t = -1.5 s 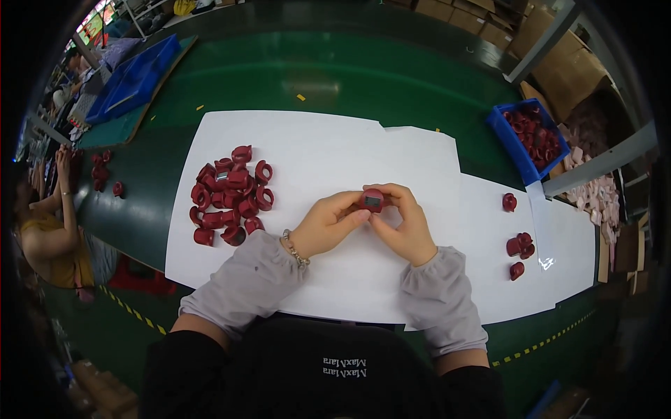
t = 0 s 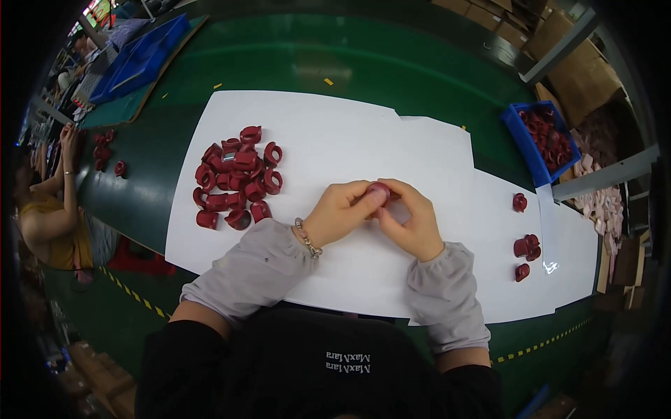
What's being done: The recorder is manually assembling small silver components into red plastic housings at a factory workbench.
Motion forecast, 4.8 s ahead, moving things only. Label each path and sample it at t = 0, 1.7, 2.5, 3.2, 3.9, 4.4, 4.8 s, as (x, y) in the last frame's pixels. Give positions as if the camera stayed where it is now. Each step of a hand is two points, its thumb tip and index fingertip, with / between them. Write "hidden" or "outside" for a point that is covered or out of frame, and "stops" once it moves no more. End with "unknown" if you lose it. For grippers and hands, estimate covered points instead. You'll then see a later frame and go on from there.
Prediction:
left hand: (377, 194)/(388, 197) (373, 200)/(386, 200) (379, 217)/(391, 200) (378, 214)/(388, 197) (375, 214)/(385, 199) (376, 214)/(386, 197) (374, 208)/(389, 199)

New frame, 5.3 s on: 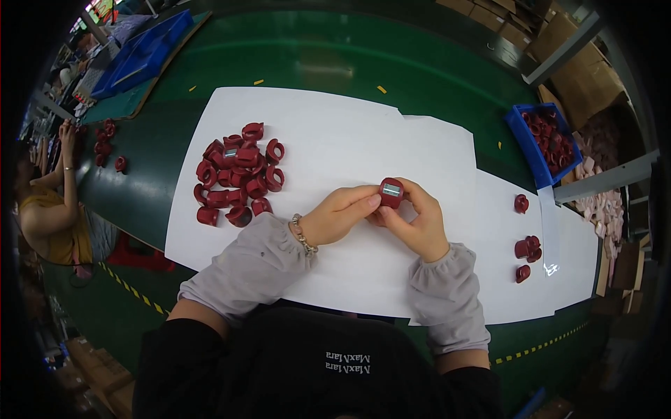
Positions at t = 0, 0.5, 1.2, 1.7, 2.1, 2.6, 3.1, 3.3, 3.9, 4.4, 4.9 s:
left hand: (375, 200)/(392, 198) (375, 199)/(392, 196) (375, 199)/(392, 199) (376, 201)/(392, 200) (376, 205)/(392, 200) (377, 207)/(393, 201) (375, 207)/(393, 202) (376, 208)/(394, 203) stops
right hand: (383, 210)/(390, 183) (383, 210)/(388, 185) (382, 211)/(390, 183) (384, 210)/(389, 182) (383, 211)/(389, 181) (385, 212)/(389, 183) (384, 214)/(390, 185) (385, 213)/(390, 184) (388, 215)/(391, 179) (399, 212)/(398, 168) (396, 215)/(393, 172)

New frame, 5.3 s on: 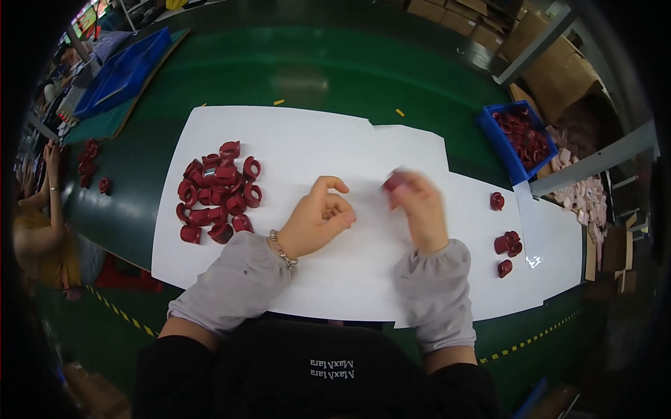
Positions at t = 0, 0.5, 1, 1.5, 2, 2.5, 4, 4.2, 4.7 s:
red ring-shaped housing with silver display: (252, 168) (252, 168) (252, 168) (329, 176) (355, 197) (356, 200) (359, 200) stops
left hand: (347, 219)/(346, 197) (313, 204)/(323, 179) (241, 165)/(237, 157) (318, 185)/(323, 168) (347, 211)/(357, 191) (350, 213)/(364, 196) (351, 214)/(363, 203) stops
right hand: (404, 193)/(396, 178) (377, 194)/(375, 180) (376, 198)/(374, 187) (370, 202)/(367, 186) (363, 212)/(365, 193) (357, 219)/(357, 186) (362, 217)/(360, 185) (363, 217)/(361, 185) (364, 217)/(361, 192)

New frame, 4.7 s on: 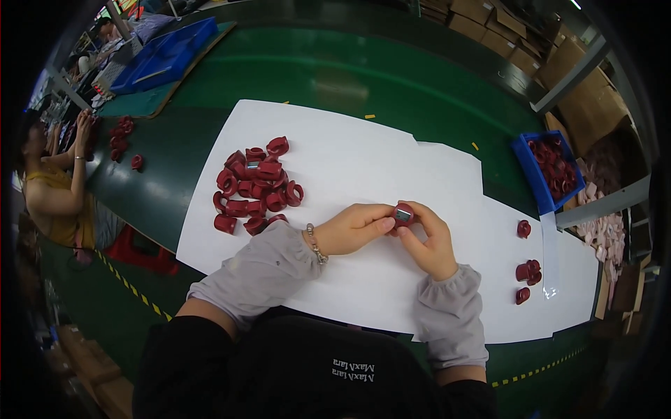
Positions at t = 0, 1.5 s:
left hand: (390, 224)/(404, 218) (387, 220)/(392, 211)
right hand: (401, 230)/(401, 206) (421, 205)/(422, 187)

